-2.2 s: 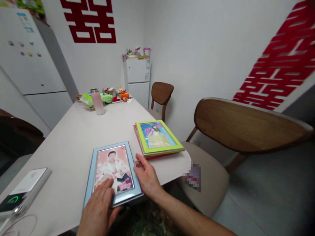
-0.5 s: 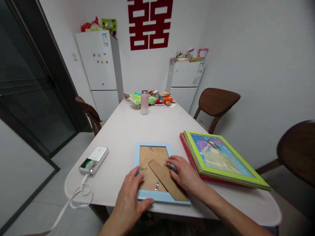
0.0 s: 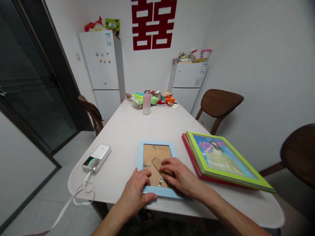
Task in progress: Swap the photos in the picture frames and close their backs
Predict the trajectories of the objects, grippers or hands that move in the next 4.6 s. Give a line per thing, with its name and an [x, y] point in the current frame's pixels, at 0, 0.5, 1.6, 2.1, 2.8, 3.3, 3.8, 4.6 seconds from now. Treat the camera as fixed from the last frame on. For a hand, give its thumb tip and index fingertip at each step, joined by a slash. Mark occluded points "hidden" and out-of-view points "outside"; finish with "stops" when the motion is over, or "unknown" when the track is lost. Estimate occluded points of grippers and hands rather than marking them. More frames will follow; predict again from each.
light blue picture frame: [158, 167] [157, 166] [160, 168] [162, 170] [164, 168] [170, 169] [171, 170] [174, 170]
brown backing board with stand: [158, 166] [157, 164] [159, 168] [160, 163] [124, 168] [127, 169] [117, 170] [117, 170]
pink portrait photo with cream paper backing: hidden hidden hidden hidden [162, 166] [167, 166] [165, 163] [149, 165]
left hand: [155, 198]/[152, 188] [155, 196]/[152, 188] [155, 199]/[151, 188] [150, 176]/[146, 163] [116, 170]/[116, 162] [114, 173]/[113, 162] [171, 184]/[179, 165] [132, 171]/[129, 166]
right hand: [165, 173]/[160, 171] [152, 171]/[149, 169] [164, 158]/[162, 155] [169, 173]/[164, 162] [178, 167]/[177, 156] [185, 163]/[185, 148] [180, 161]/[183, 145] [163, 167]/[160, 158]

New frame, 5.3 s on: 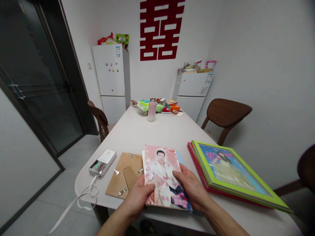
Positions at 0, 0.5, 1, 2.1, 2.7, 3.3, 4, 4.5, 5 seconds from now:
light blue picture frame: [178, 162] [178, 162] [178, 162] [167, 177] [165, 176] [166, 176] [166, 176] [166, 176] [164, 172]
brown backing board with stand: [127, 174] [127, 174] [127, 174] [127, 174] [127, 174] [127, 174] [135, 163] [165, 172] [164, 172]
pink portrait photo with cream paper backing: [165, 177] [166, 180] [168, 169] [167, 175] [165, 174] [164, 174] [171, 171] hidden hidden
left hand: [159, 185]/[160, 174] [155, 178]/[157, 168] [160, 182]/[164, 180] [166, 202]/[160, 182] [164, 202]/[160, 180] [151, 197]/[150, 179] [125, 187]/[128, 168] [159, 196]/[159, 180] [159, 188]/[161, 186]
right hand: [172, 170]/[167, 160] [177, 162]/[163, 164] [175, 162]/[169, 157] [171, 163]/[176, 159] [172, 169]/[170, 167] [164, 184]/[160, 176] [147, 182]/[140, 167] [180, 187]/[169, 175] [176, 185]/[167, 176]

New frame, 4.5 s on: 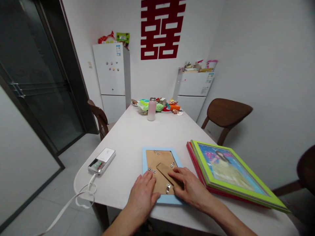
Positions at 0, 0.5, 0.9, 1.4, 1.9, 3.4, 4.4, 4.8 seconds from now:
light blue picture frame: [163, 172] [162, 171] [162, 171] [162, 172] [162, 171] [162, 172] [239, 150] [251, 159]
pink portrait photo with cream paper backing: hidden hidden hidden hidden hidden hidden [237, 148] [251, 158]
left hand: [157, 195]/[157, 179] [157, 186]/[159, 185] [163, 205]/[160, 193] [160, 204]/[158, 192] [160, 204]/[158, 192] [160, 208]/[159, 192] [191, 160]/[174, 145] [220, 172]/[210, 157]
right hand: [178, 186]/[167, 174] [174, 185]/[165, 176] [175, 167]/[170, 165] [175, 176]/[168, 172] [168, 191]/[160, 188] [159, 152]/[157, 154] [227, 153]/[219, 145] [248, 159]/[240, 156]

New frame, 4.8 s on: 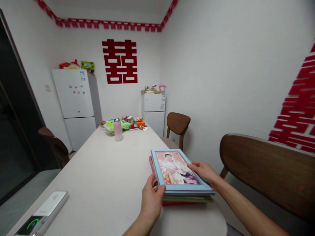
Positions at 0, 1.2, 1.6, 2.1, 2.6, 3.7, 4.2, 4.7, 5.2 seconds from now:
light blue picture frame: [176, 169] [121, 158] [100, 168] [100, 168] [100, 168] [125, 163] [127, 186] [130, 226] [131, 215]
brown backing board with stand: hidden hidden hidden hidden hidden hidden hidden [133, 221] [133, 213]
pink portrait photo with cream paper backing: [176, 168] [121, 158] [97, 166] [97, 166] [97, 166] [124, 162] hidden hidden hidden
stack of green and red picture frames: [181, 196] [127, 176] [116, 166] stops
right hand: [186, 165]/[182, 163] [139, 158]/[138, 158] [132, 164]/[136, 146] [126, 168]/[133, 140] [133, 141]/[131, 165] [141, 166]/[143, 161] unknown

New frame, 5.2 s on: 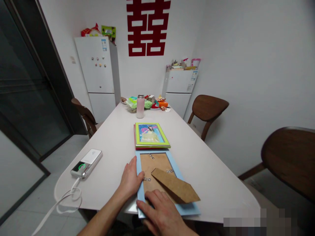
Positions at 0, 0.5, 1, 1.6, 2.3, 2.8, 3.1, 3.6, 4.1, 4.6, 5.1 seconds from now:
light blue picture frame: [161, 180] [161, 181] [162, 181] [161, 181] [160, 181] [162, 183] [161, 182] [174, 186] [169, 183] [180, 188] [178, 187]
brown backing board with stand: [161, 178] [161, 179] [161, 179] [158, 180] [159, 181] [160, 182] [160, 181] [154, 176] [119, 182] stops
pink portrait photo with cream paper backing: hidden hidden hidden hidden hidden hidden hidden hidden [169, 182] [181, 187] [167, 173]
left hand: [142, 173]/[137, 156] [142, 173]/[137, 156] [143, 178]/[138, 159] [141, 184]/[137, 163] [141, 184]/[137, 163] [141, 184]/[137, 163] [143, 183]/[140, 164] [143, 170]/[138, 158] [109, 174]/[107, 165] [179, 196]/[167, 166] [168, 178]/[158, 151]
right hand: [146, 217]/[138, 203] [175, 178]/[171, 177] [169, 170]/[164, 168] [153, 177]/[148, 175] [154, 162]/[153, 162] [156, 164]/[152, 158] [167, 194]/[162, 177] [165, 187]/[159, 173] [186, 175]/[182, 165] [194, 174]/[193, 156] [189, 174]/[188, 157]

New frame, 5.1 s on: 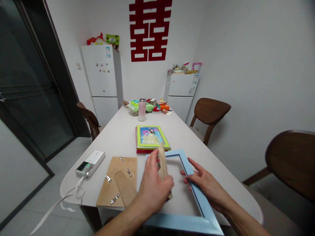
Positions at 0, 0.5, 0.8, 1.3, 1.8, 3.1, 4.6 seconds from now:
light blue picture frame: [176, 187] [177, 187] [175, 187] [175, 187] [175, 187] [175, 187] [173, 181]
brown backing board with stand: [119, 180] [119, 180] [119, 180] [119, 180] [119, 180] [121, 181] [172, 179]
pink portrait photo with cream paper backing: [164, 170] [148, 182] [148, 182] [149, 163] [182, 185] [171, 185] hidden
left hand: [166, 177]/[158, 151] [131, 186]/[128, 166] [136, 195]/[136, 172] [146, 184]/[148, 167] [164, 200]/[159, 175] [110, 207]/[116, 185] [174, 216]/[177, 202]
right hand: [187, 174]/[188, 158] [191, 176]/[191, 167] [180, 174]/[178, 164] [160, 164]/[156, 155] [188, 171]/[183, 160] [156, 169]/[154, 163] [191, 201]/[183, 187]

